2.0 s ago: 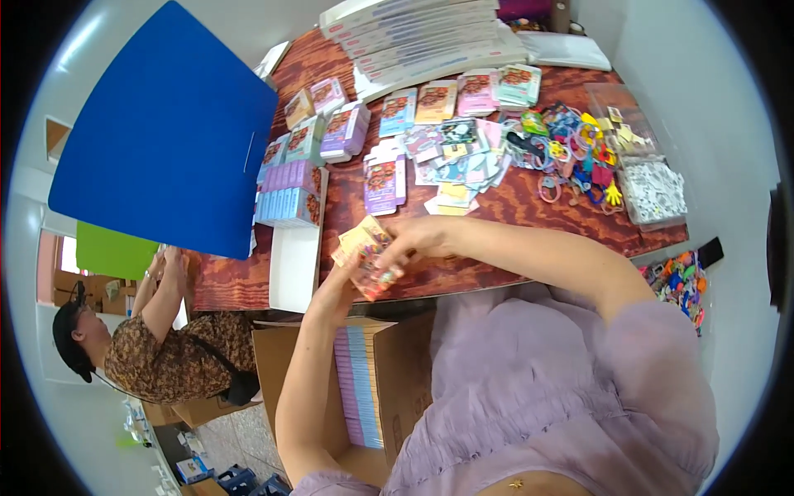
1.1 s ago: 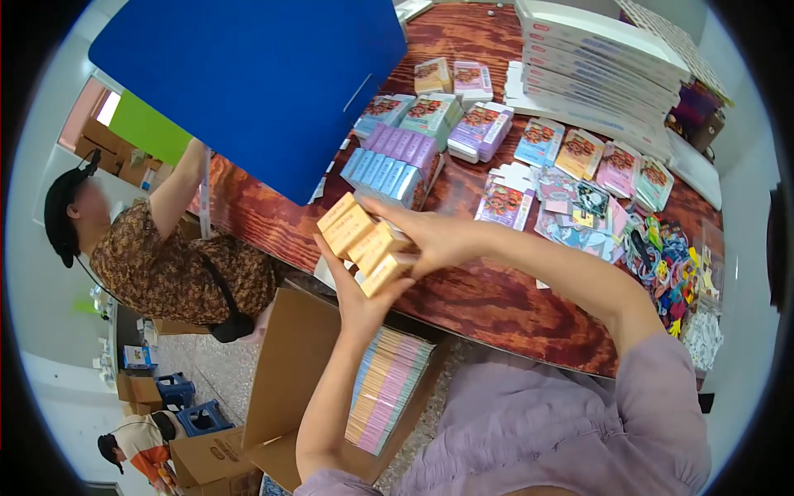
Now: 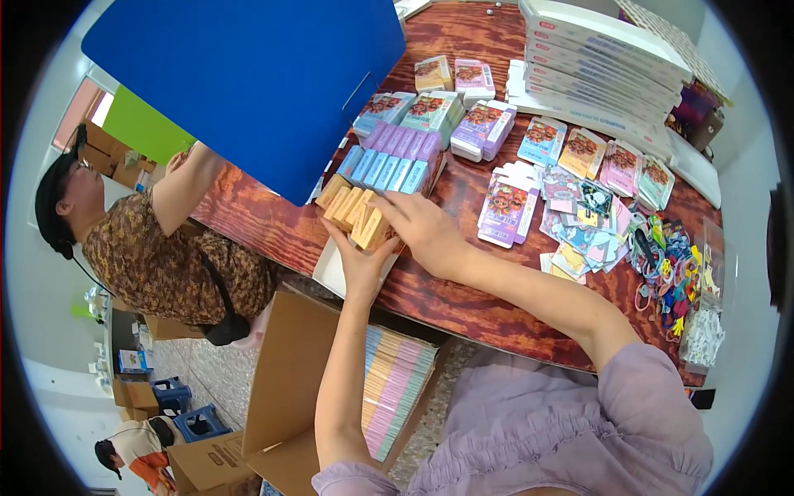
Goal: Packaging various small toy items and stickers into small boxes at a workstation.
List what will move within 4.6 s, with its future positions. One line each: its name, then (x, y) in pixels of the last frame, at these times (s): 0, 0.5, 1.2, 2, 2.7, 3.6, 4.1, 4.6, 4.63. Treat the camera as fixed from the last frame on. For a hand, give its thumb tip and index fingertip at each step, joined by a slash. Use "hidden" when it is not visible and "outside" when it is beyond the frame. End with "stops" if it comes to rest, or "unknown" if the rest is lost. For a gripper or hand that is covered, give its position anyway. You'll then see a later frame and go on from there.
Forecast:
bunch of yellow stickers: (703, 278) (703, 278) (703, 278) (703, 278) (685, 260) (698, 267) (693, 263) (710, 324) (709, 320)
left hand: (397, 240)/(326, 217) (401, 239)/(340, 216) (320, 190)/(299, 191) (380, 211)/(336, 188) (553, 314)/(549, 274) unknown
right hand: (402, 229)/(383, 199) (424, 237)/(423, 213) (423, 247)/(414, 226) (707, 269)/(715, 254) (681, 274)/(686, 263) (698, 284)/(706, 257) (687, 271)/(692, 268) (707, 328)/(715, 321) (706, 330)/(713, 320)

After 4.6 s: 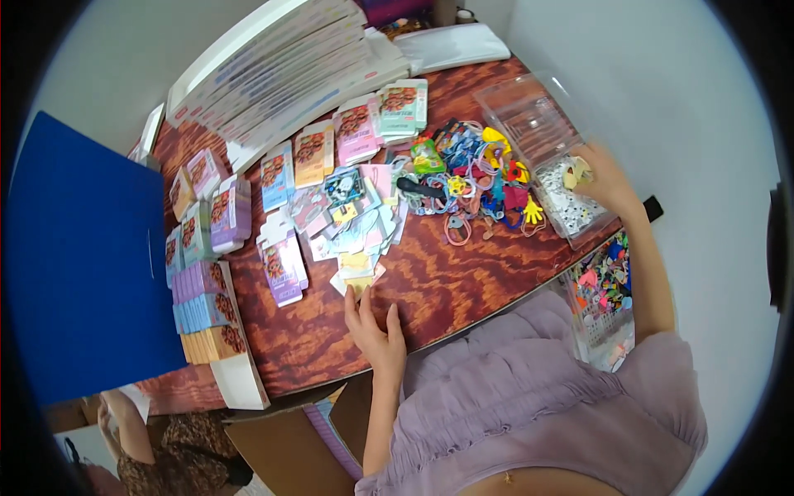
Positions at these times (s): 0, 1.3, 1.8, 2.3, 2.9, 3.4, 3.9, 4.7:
stack of flat pink boxes: (357, 128) (364, 110) (360, 114) (360, 113) (347, 125) (336, 130) (330, 130) (332, 119)
left hand: (389, 306)/(363, 289) (385, 128)/(368, 108) (372, 136)/(354, 110) (372, 128)/(348, 111) (368, 134)/(334, 107) (348, 125)/(321, 102) (339, 126)/(316, 104) (329, 117)/(311, 86)
right hand: (580, 182)/(582, 166) (456, 279)/(455, 275) (454, 281)/(454, 276) (453, 281)/(453, 276) (453, 282)/(452, 277) (451, 281)/(452, 277) (450, 282)/(452, 277) (441, 256)/(440, 247)

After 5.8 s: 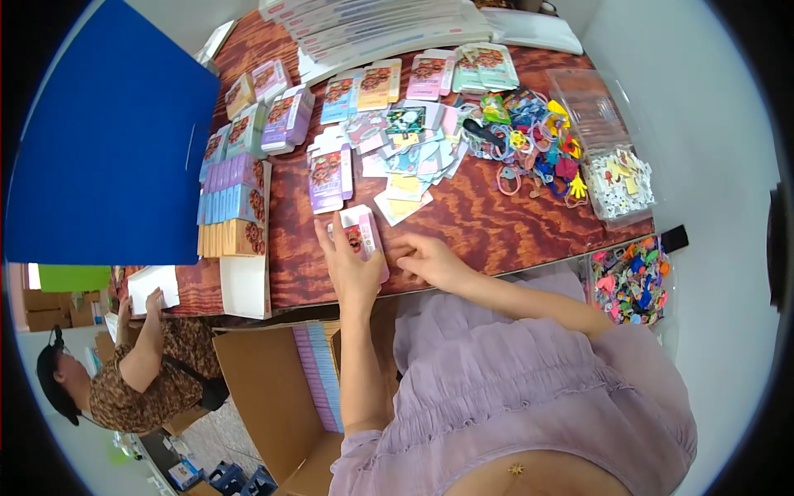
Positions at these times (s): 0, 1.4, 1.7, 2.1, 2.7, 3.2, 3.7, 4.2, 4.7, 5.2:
pink cartoon box: hidden (454, 241) (473, 233) (475, 246) (466, 260) (397, 226) (371, 243) (384, 237) (418, 236) (426, 236)
clear sticker packet: hidden hidden hidden hidden (375, 126) (375, 126) (373, 158) (402, 153) (465, 211) (489, 215)
left hand: (373, 250)/(334, 214) (439, 241)/(436, 220) (442, 243)/(441, 212) (453, 252)/(436, 215) (446, 256)/(435, 216) (430, 239)/(382, 200) (402, 257)/(360, 224) (402, 254)/(364, 221) (426, 256)/(401, 216) (427, 263)/(413, 213)
right hand: (397, 261)/(388, 250) (471, 220)/(463, 212) (482, 215)/(474, 192) (481, 224)/(482, 214) (485, 243)/(473, 227) (421, 211)/(419, 217) (385, 186)/(378, 156) (416, 153)/(414, 138) (453, 206)/(452, 198) (466, 214)/(465, 205)

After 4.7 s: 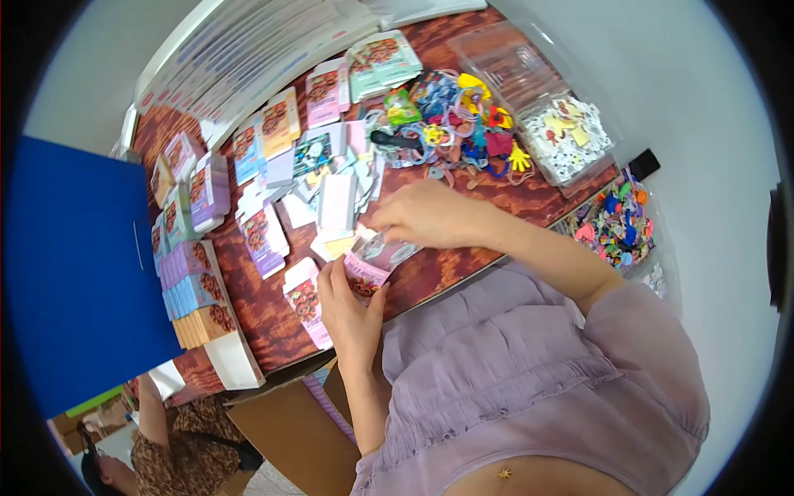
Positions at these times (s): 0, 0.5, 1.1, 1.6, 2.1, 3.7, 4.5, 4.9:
pink cartoon box: (365, 272) (372, 270) (371, 262) (370, 257) (379, 255) (390, 251) (418, 256) (402, 262)
clear sticker packet: (388, 249) (415, 245) (379, 235) hidden hidden hidden hidden hidden
small green packet: (399, 108) (399, 108) (399, 108) (399, 108) (399, 102) (394, 245) (422, 258) hidden
pink hair tie: (439, 175) (439, 175) (439, 175) (439, 175) (439, 175) (450, 175) (458, 165) (418, 225)
left hand: (380, 286)/(339, 259) (382, 294)/(349, 253) (394, 281)/(350, 247) (389, 269)/(348, 236) (397, 274)/(358, 242) (408, 273)/(365, 240) (434, 284)/(402, 243) (419, 278)/(383, 247)
right hand: (385, 234)/(382, 224) (401, 238)/(398, 228) (373, 244)/(374, 228) (383, 260)/(382, 246) (393, 112)/(395, 101) (459, 156)/(456, 156) (462, 134)/(446, 144) (417, 221)/(394, 216)

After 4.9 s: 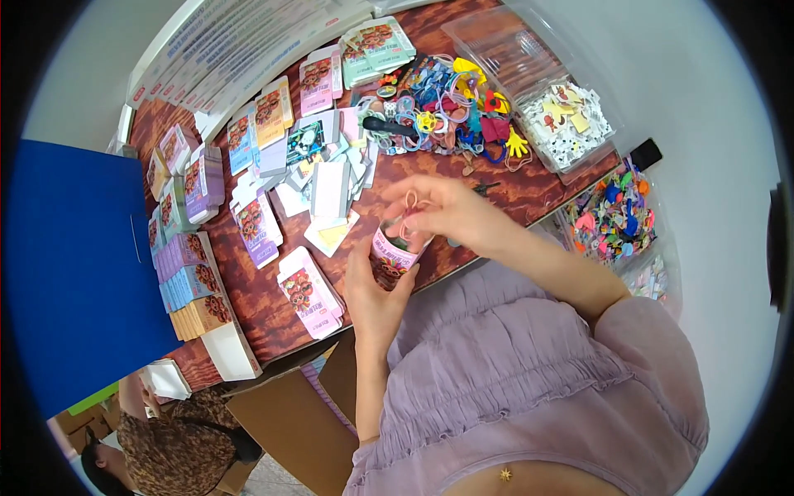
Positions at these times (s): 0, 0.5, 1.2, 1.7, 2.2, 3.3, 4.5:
pink cartoon box: (396, 252) (396, 246) (411, 234) (412, 233) (412, 232) (431, 232) (412, 228)
left hand: (413, 268)/(376, 237) (420, 265)/(377, 230) (426, 260)/(390, 219) (430, 258)/(391, 217) (427, 258)/(390, 216) (441, 249)/(410, 208) (434, 241)/(383, 216)
right hand: (409, 210)/(385, 204) (413, 248)/(398, 226) (558, 109)/(556, 105) (575, 106)/(581, 102) (547, 147)/(562, 147) (458, 221)/(465, 211) (433, 235)/(427, 217)

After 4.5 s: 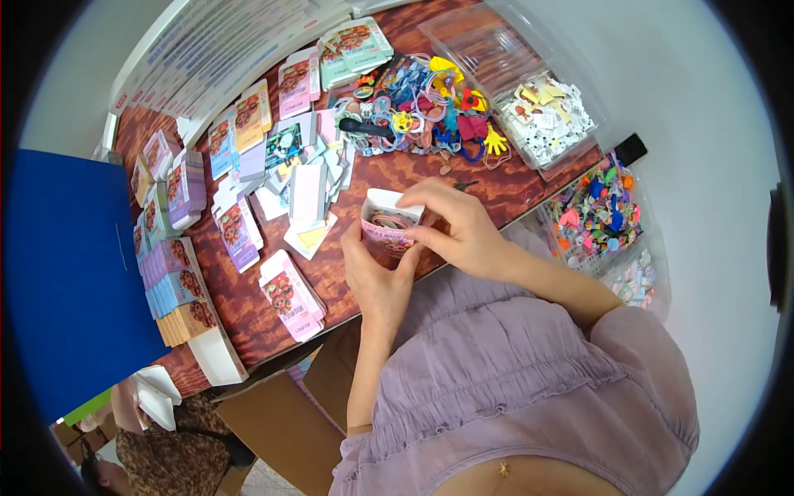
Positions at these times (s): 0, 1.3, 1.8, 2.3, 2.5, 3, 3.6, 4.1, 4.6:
pink cartoon box: (390, 228) (409, 258) (419, 263) (419, 265) (420, 266) (412, 272) (338, 285) (269, 307) (255, 319)
left hand: (413, 241)/(361, 216) (400, 269)/(378, 236) (409, 272)/(382, 230) (410, 272)/(378, 226) (410, 275)/(382, 227) (404, 275)/(397, 243) (360, 279)/(288, 264) (292, 305)/(235, 303) (299, 310)/(252, 297)
right hand: (411, 235)/(404, 217) (415, 230)/(412, 222) (413, 227)/(416, 225) (426, 232)/(421, 233) (428, 231)/(424, 231) (427, 248)/(421, 241) (343, 260)/(338, 258) (289, 294)/(275, 275) (294, 281)/(288, 276)

